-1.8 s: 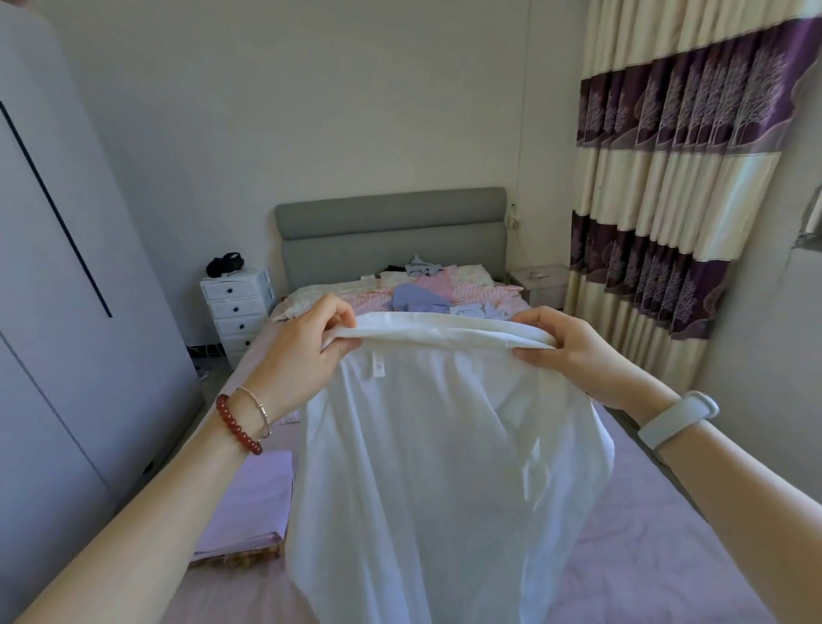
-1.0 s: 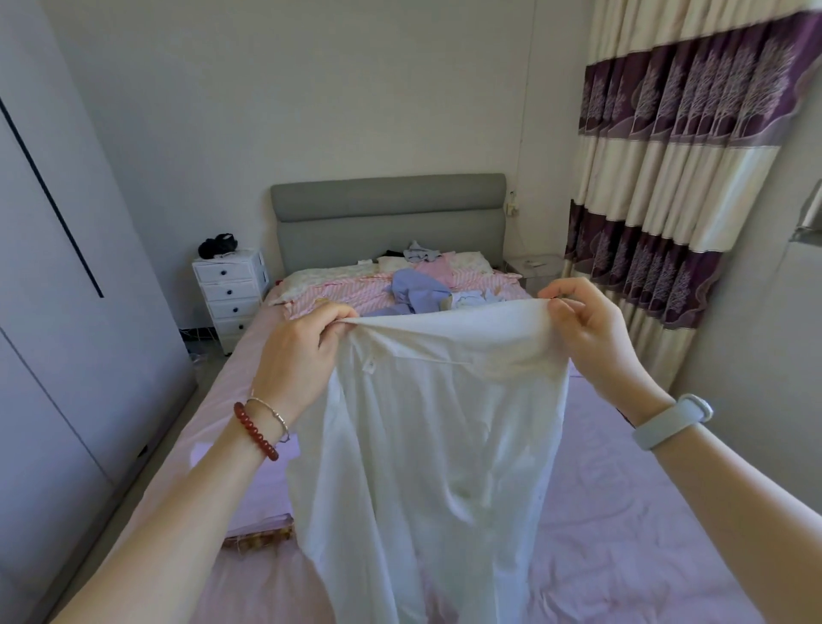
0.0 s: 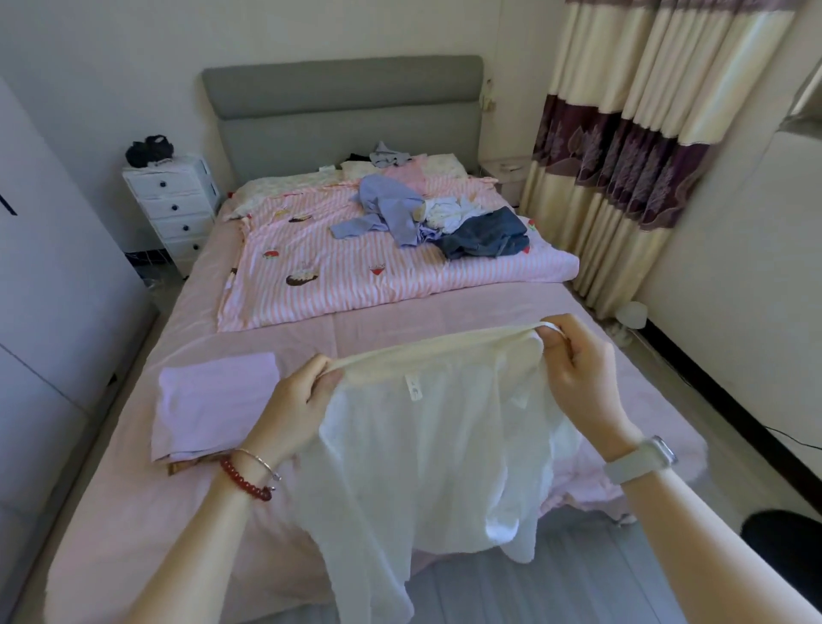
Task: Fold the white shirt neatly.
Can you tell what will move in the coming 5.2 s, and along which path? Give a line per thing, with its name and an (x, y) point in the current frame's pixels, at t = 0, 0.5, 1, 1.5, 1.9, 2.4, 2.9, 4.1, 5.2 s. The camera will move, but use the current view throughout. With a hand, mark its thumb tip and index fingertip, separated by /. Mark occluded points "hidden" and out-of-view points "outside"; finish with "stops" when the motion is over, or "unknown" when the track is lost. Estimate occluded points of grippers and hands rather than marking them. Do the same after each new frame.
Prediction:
white shirt: (430, 450) (423, 370) (422, 305) (425, 363) (433, 389) (425, 385) (414, 374) (426, 380) (428, 392)
left hand: (348, 368)/(330, 390) (354, 260)/(347, 271) (377, 252)/(370, 260) (386, 330)/(377, 330) (366, 409)/(351, 413) (328, 443)/(325, 457) (385, 438)/(391, 427) (355, 440)/(354, 443) (351, 431)/(345, 428)
right hand: (548, 325)/(535, 338) (518, 245)/(517, 259) (460, 256)/(459, 251) (436, 316)/(435, 306) (417, 420)/(410, 411) (395, 430)/(386, 424) (372, 411)/(372, 417) (463, 427)/(461, 438) (447, 432)/(443, 441)

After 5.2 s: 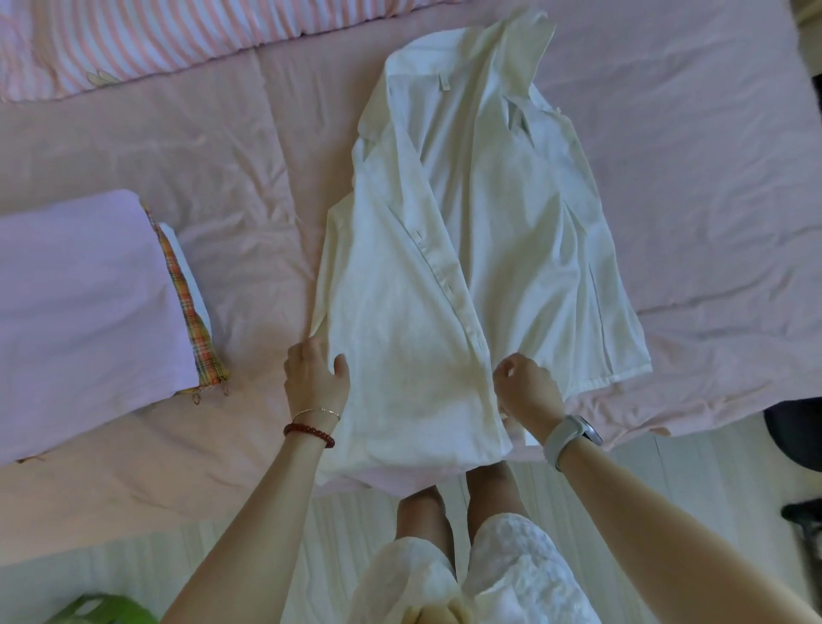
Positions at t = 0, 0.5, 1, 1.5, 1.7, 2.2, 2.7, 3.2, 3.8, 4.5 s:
white shirt: (469, 264) (465, 273) (466, 241) (460, 231) (458, 225) (458, 228) (448, 257) (468, 249) (443, 257) (446, 268)
left hand: (335, 356)/(323, 344) (351, 186)/(342, 185) (360, 180)/(357, 176) (350, 175)/(340, 163) (346, 162)/(341, 154) (369, 178)/(353, 152) (461, 296)/(457, 260) (482, 290)/(477, 274) (475, 312)/(462, 332) (423, 371)/(430, 380)
right hand: (506, 367)/(496, 376) (419, 177)/(406, 173) (429, 116)/(426, 122) (442, 94)/(434, 103) (439, 67)/(435, 79) (495, 129)/(490, 106) (603, 277)/(625, 271) (647, 269)/(647, 273) (573, 340)/(589, 324) (607, 383)/(593, 373)

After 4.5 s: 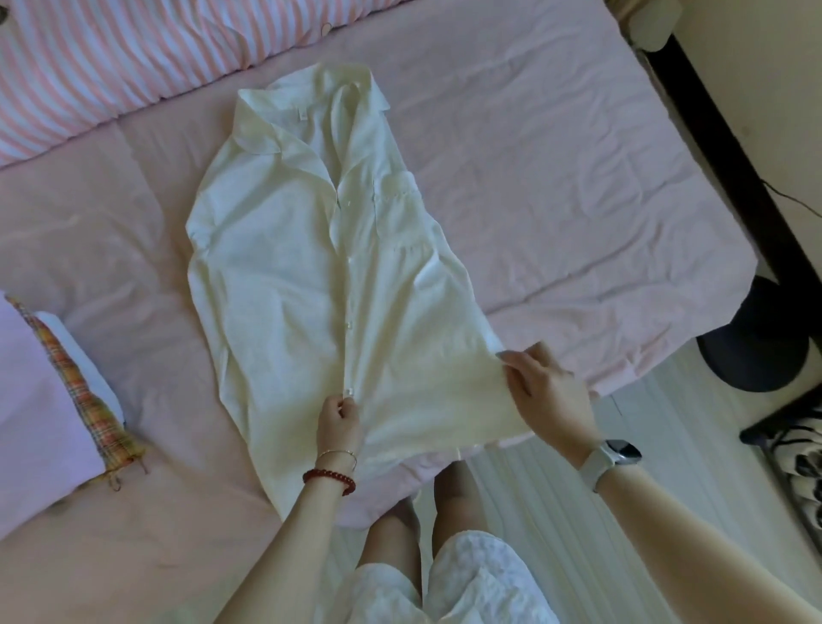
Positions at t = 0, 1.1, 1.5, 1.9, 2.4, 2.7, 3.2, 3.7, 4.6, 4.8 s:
white shirt: (347, 289) (349, 292) (371, 260) (392, 237) (392, 237) (392, 221) (376, 250) (379, 257) (393, 274) (387, 274)
left hand: (347, 395)/(356, 402) (387, 369)/(369, 362) (457, 253)/(433, 234) (488, 229)/(468, 211) (384, 120)/(360, 128) (355, 78)/(359, 86) (388, 261)/(365, 263) (366, 328)/(370, 339) (425, 390)/(419, 400) (444, 426)/(444, 435)
right hand: (507, 364)/(499, 357) (581, 235)/(570, 247) (654, 97)/(642, 102) (637, 124)/(654, 101) (508, 177)/(510, 188) (529, 155)/(529, 167) (511, 242)/(511, 247) (516, 313)/(511, 318) (576, 333)/(586, 336) (592, 359)/(589, 344)

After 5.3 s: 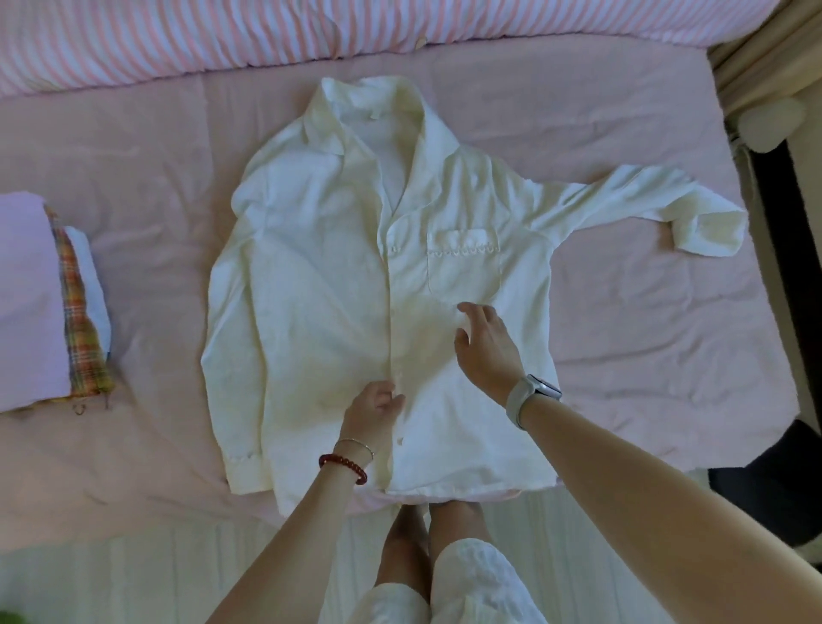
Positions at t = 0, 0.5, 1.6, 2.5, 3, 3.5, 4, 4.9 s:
white shirt: (392, 296) (390, 286) (380, 257) (370, 259) (379, 270) (384, 275) (394, 278) (474, 202)
left hand: (400, 393)/(396, 385) (353, 213)/(350, 199) (355, 159)/(354, 160) (363, 210)/(357, 204) (381, 323)/(371, 331) (369, 377)/(366, 391) (404, 372)/(395, 339) (640, 149)/(630, 150)
right hand: (464, 326)/(460, 300) (424, 169)/(410, 150) (409, 138)/(393, 131) (383, 156)/(363, 139) (490, 338)/(495, 314) (549, 419)/(549, 427) (558, 394)/(567, 368) (754, 171)/(757, 160)

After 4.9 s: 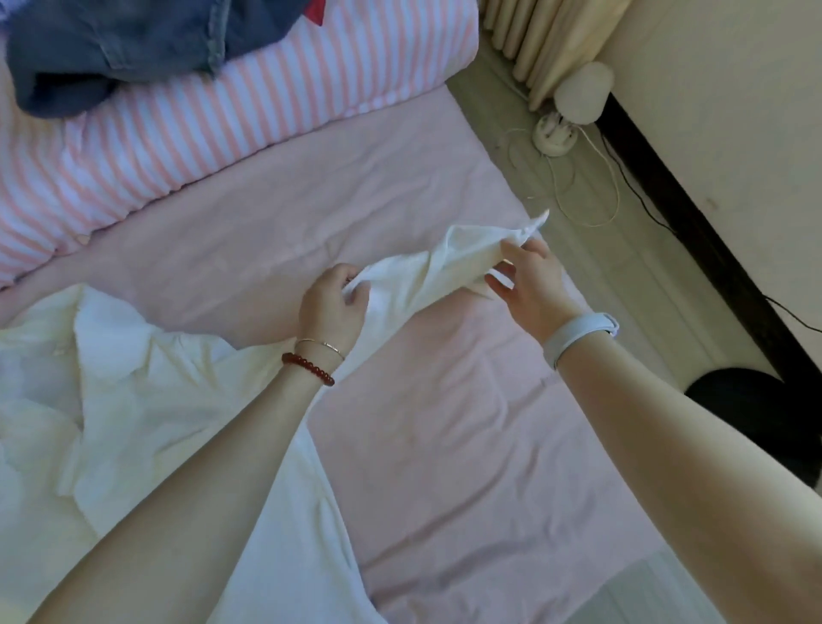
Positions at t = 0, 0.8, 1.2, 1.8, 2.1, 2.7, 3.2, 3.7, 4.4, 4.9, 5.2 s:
white shirt: (154, 457) (163, 413) (184, 456) (83, 592) (102, 594) (125, 573) (147, 557) outside outside outside outside
left hand: (359, 279)/(356, 275) (357, 276)/(344, 278) (396, 353)/(376, 303) (151, 407)/(159, 383) outside outside outside outside outside outside outside
right hand: (501, 248)/(495, 238) (504, 240)/(505, 237) (557, 325)/(555, 305) (290, 347)/(278, 323) outside (85, 590)/(65, 538) outside outside outside outside outside

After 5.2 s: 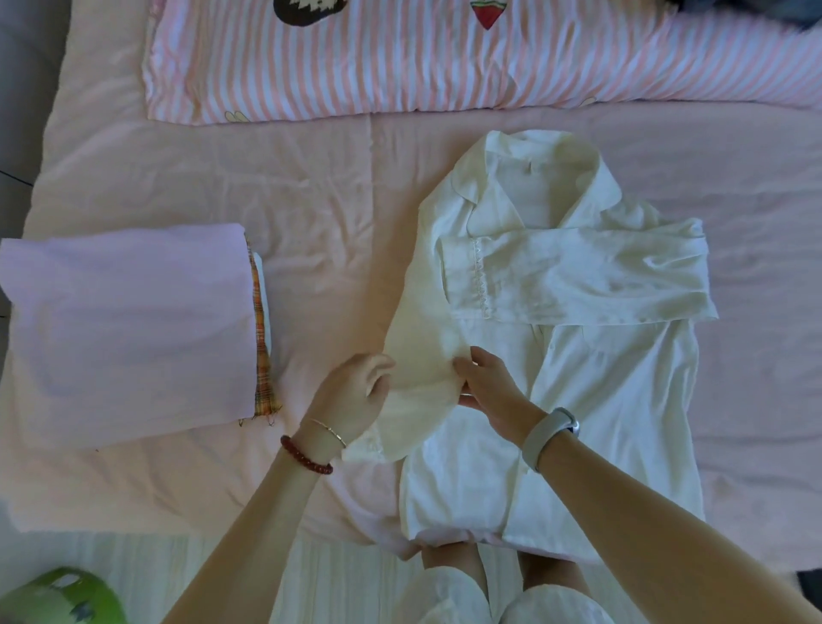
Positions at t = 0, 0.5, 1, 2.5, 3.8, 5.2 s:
white shirt: (552, 341) (568, 346) (556, 354) (546, 322) (571, 346) (558, 407)
left hand: (382, 375)/(392, 358) (474, 303)/(474, 313) (442, 248)/(438, 257) (487, 282)/(477, 254) (475, 284)/(497, 275) (500, 331)/(494, 316)
right hand: (456, 367)/(441, 361) (498, 414)/(478, 411) (641, 379)/(641, 387) (633, 265)/(629, 241) (664, 283)/(657, 273) (652, 369)/(632, 349)

